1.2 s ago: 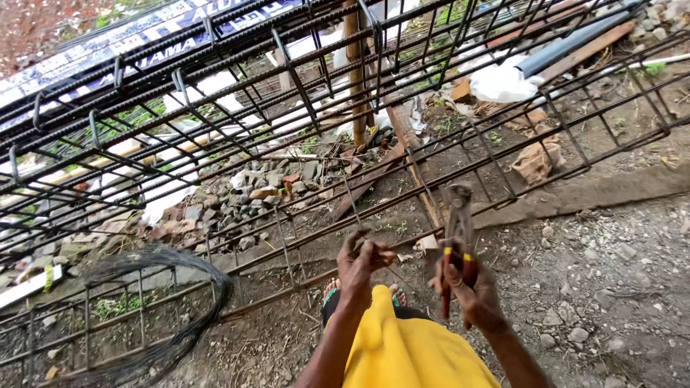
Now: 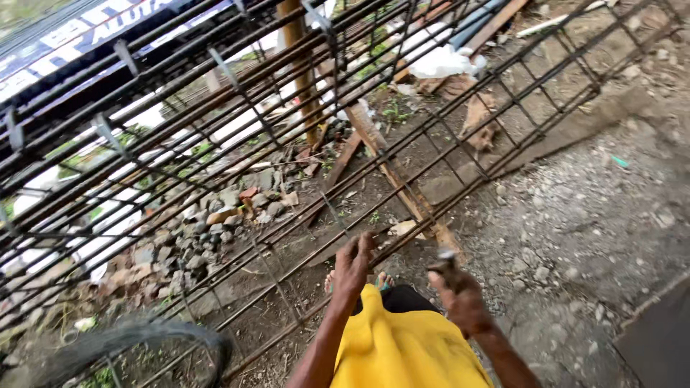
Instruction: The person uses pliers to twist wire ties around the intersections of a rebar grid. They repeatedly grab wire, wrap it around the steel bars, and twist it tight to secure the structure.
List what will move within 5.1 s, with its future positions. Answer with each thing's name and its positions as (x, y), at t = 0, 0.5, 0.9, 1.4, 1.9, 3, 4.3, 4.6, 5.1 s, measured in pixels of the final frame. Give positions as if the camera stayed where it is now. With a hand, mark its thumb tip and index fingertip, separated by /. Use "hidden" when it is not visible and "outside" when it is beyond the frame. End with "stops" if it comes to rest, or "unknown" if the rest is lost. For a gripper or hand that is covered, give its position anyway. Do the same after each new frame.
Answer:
red-and-yellow-handled pliers: (451, 274) (480, 236) (451, 219) (446, 219) (463, 239) (443, 258) (478, 267) (468, 268) (453, 264)
short piece of tie wire: (367, 239) (410, 221) (419, 216) (424, 221) (434, 219) (426, 222) (436, 225) stops
left hand: (369, 238)/(380, 236) (417, 221)/(419, 229) (419, 207)/(417, 208) (425, 226)/(430, 221) (428, 213)/(423, 215) (428, 216)/(424, 223) (422, 249)/(420, 247) (431, 243)/(429, 247) (473, 227)/(446, 244)
right hand: (431, 277)/(426, 274) (471, 243)/(470, 241) (440, 224)/(436, 223) (435, 224)/(433, 228) (441, 228)/(437, 237) (429, 242)/(424, 244) (468, 270)/(453, 250) (461, 271)/(447, 257) (440, 278)/(448, 260)

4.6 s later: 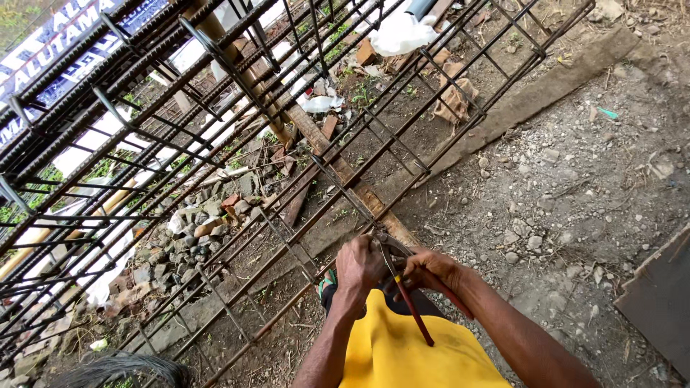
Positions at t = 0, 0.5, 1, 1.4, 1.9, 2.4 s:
red-and-yellow-handled pliers: (408, 274) (399, 268) (409, 287) (407, 276) (417, 288) (453, 238)
left hand: (375, 249)/(377, 252) (407, 231)/(392, 247) (401, 232)/(400, 246) (414, 233)/(411, 242) (412, 239)/(411, 255) (453, 274)/(440, 266)
right hand: (399, 278)/(387, 264) (390, 282)/(398, 263) (422, 303)/(410, 275) (415, 298)/(424, 287) (415, 307)/(432, 314) (461, 271)/(458, 275)

